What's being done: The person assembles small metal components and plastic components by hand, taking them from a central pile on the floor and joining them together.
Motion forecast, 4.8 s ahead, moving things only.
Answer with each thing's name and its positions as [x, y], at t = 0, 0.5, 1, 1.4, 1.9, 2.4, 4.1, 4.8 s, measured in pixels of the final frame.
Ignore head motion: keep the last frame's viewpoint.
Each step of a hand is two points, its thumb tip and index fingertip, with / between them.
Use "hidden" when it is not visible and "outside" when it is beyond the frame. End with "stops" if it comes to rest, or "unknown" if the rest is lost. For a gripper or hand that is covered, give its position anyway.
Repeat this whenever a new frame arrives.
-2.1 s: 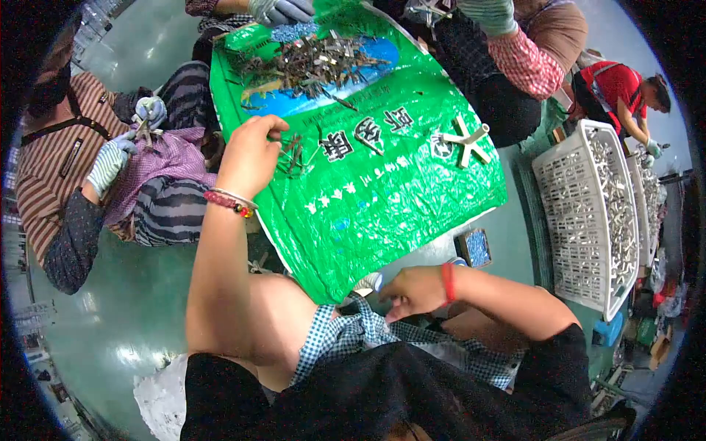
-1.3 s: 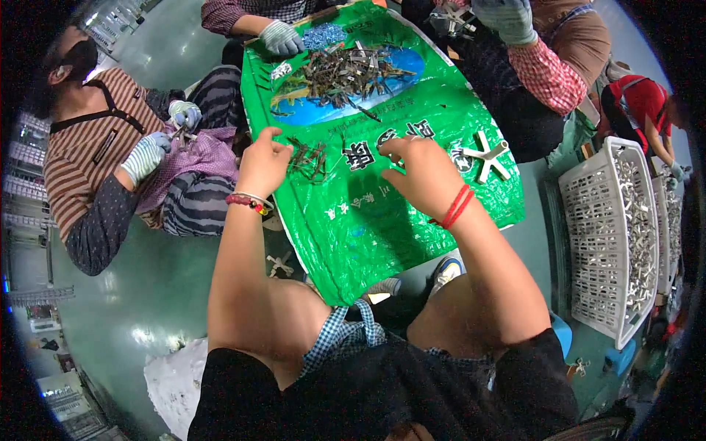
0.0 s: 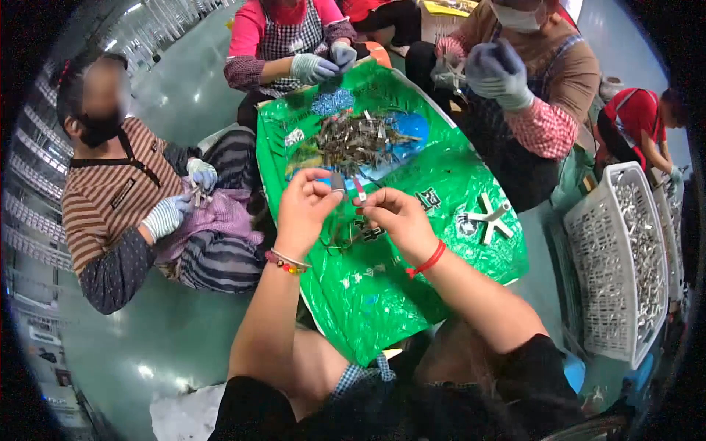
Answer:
bunch of thin metal strips: [338, 182] [353, 167] [428, 196] [401, 178] [363, 164] [352, 162] [465, 178] [522, 215]
left hand: [340, 201]/[328, 183] [354, 184]/[343, 171] [428, 212]/[421, 202] [401, 192]/[391, 187] [368, 182]/[350, 179] [364, 181]/[345, 180] [468, 197]/[451, 186] [521, 234]/[513, 219]
right hand: [368, 211]/[366, 211] [368, 195]/[370, 188] [437, 223]/[441, 217] [417, 199]/[424, 193] [383, 176]/[382, 173] [403, 149]/[400, 152] [482, 199]/[484, 192] [533, 235]/[541, 228]

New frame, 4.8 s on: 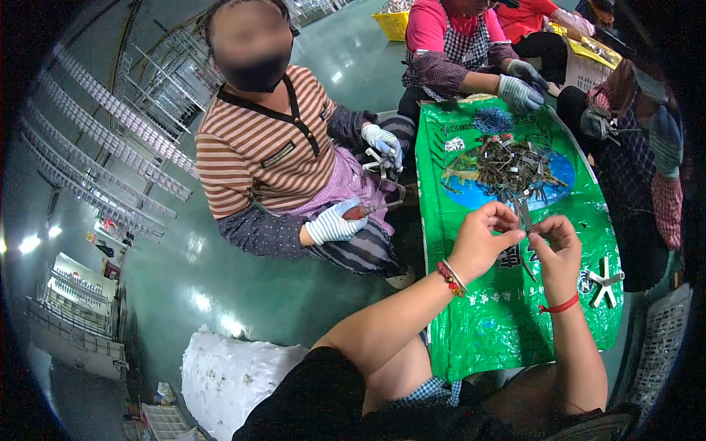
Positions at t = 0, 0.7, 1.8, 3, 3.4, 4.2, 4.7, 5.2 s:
bunch of thin metal strips: [523, 216] [526, 222] [523, 222] [462, 179] [474, 184] [490, 201] [512, 217] [511, 216]
left hand: [521, 234]/[513, 220] [522, 236]/[517, 224] [518, 231]/[513, 210] [467, 187]/[467, 178] [481, 193]/[480, 186] [488, 210]/[489, 205] [510, 229]/[508, 220] [508, 229]/[507, 220]
right hand: [533, 235]/[541, 229] [535, 238]/[539, 233] [528, 244]/[530, 240] [505, 266]/[502, 257] [486, 269]/[488, 256] [527, 233]/[532, 226] [525, 236]/[524, 222] [524, 237]/[523, 225]

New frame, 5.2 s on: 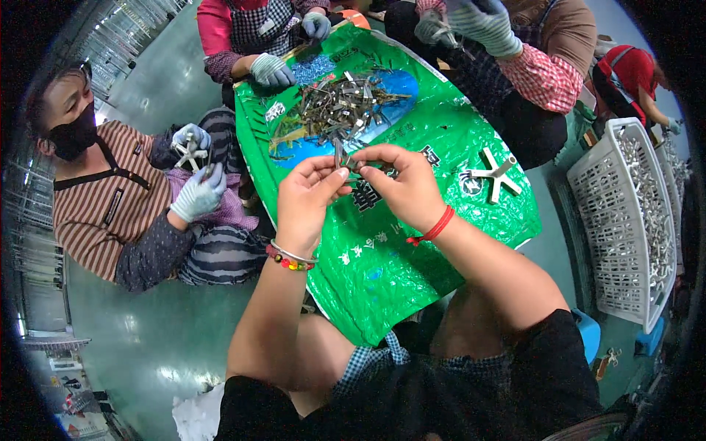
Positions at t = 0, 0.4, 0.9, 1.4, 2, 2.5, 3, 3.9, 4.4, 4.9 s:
bunch of thin metal strips: [340, 155] [336, 158] [301, 147] [319, 156] [355, 166] [367, 176] [284, 140] [347, 171] [287, 137] [293, 156]
left hand: [342, 170]/[339, 161] [337, 174]/[338, 167] [308, 160]/[308, 150] [324, 167]/[321, 157] [353, 181]/[352, 170] [363, 185]/[363, 175] [291, 149]/[291, 139] [344, 182]/[350, 174] [297, 152]/[299, 141] [302, 162]/[302, 152]
right hand: [365, 170]/[359, 158] [368, 181]/[353, 172] [394, 177]/[389, 171] [381, 177]/[378, 175] [371, 177]/[364, 168] [371, 176]/[379, 164] [380, 166]/[368, 150] [368, 166]/[363, 162] [376, 163]/[366, 141] [354, 191]/[348, 183]

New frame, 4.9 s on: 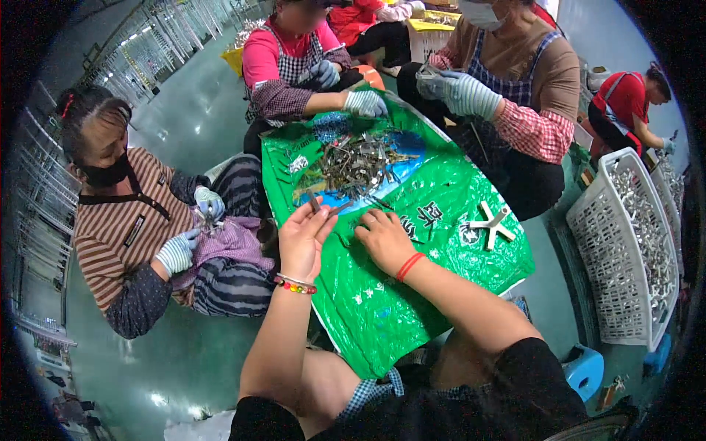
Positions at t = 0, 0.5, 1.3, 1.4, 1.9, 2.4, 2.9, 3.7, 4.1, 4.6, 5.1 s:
bunch of thin metal strips: [314, 204] [348, 212] [330, 209] [342, 205] [361, 207] [363, 209] [343, 213] [324, 230] [325, 233] [335, 233] [343, 232]
left hand: [323, 210]/[322, 201] [350, 220]/[353, 213] [346, 216]/[347, 210] [354, 217]/[354, 211] [366, 214]/[366, 209] [363, 218]/[363, 213] [348, 216]/[350, 210] [324, 233]/[322, 226] [337, 239]/[333, 232] [343, 240]/[338, 233] [350, 239]/[347, 232]
right hand: [366, 237]/[361, 230] [380, 211]/[389, 206] [559, 235]/[540, 217] [626, 250]/[611, 227] unknown

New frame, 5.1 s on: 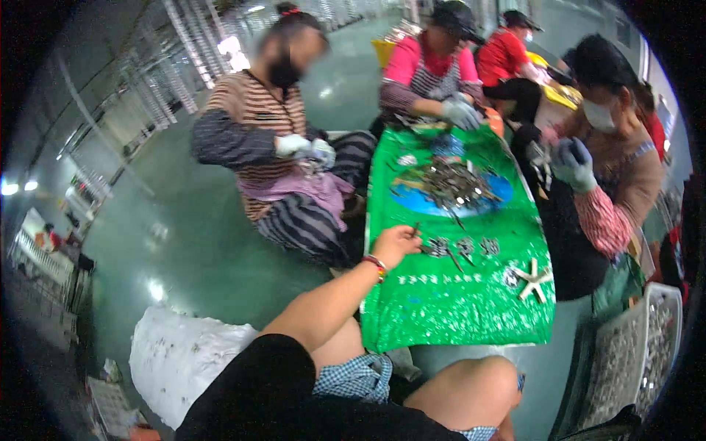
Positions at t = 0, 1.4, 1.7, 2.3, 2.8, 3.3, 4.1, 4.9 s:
bunch of thin metal strips: [416, 232] [396, 212] [429, 217] [439, 244] [435, 242] [440, 247] stops
small blue plastic pieces: hidden [513, 380] [540, 384] [508, 254] [472, 242] hidden hidden hidden
left hand: [418, 239]/[418, 234] [398, 210]/[399, 205] [428, 221]/[432, 213] [444, 242]/[445, 239] [441, 240]/[438, 237] [442, 245]/[442, 241] [442, 248]/[443, 245] [442, 244]/[445, 239]
right hand: [488, 357]/[494, 358] [521, 385]/[521, 382] [553, 377]/[550, 374] [511, 235]/[505, 235] [473, 225]/[471, 223] [454, 242]/[456, 238] [445, 249]/[451, 250] [444, 248]/[452, 250]

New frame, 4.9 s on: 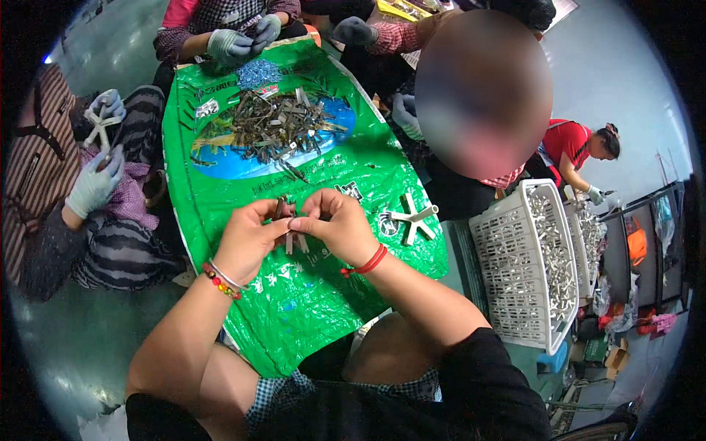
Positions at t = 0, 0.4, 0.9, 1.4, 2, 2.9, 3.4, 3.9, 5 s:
bunch of thin metal strips: [290, 225] [288, 223] [275, 220] [276, 232] [274, 241] [272, 240] [269, 243] [271, 242] [271, 219]
single dark metal strip: hidden hidden [295, 223] [282, 212] [308, 200] [373, 162] [366, 159] stops
left hand: [290, 218]/[291, 209] [290, 222]/[296, 214] [283, 215]/[286, 210] [284, 219]/[289, 214] [298, 228]/[301, 226] [296, 230]/[299, 227] [294, 234]/[295, 232] [297, 232]/[297, 229] [288, 221]/[290, 218]
right hand: [294, 221]/[305, 218] [297, 220]/[305, 222] [306, 224]/[303, 214] [303, 226]/[303, 216] [329, 212]/[326, 205] [377, 170]/[377, 161] [360, 173]/[364, 169] [331, 197]/[333, 195] [310, 193]/[301, 192]

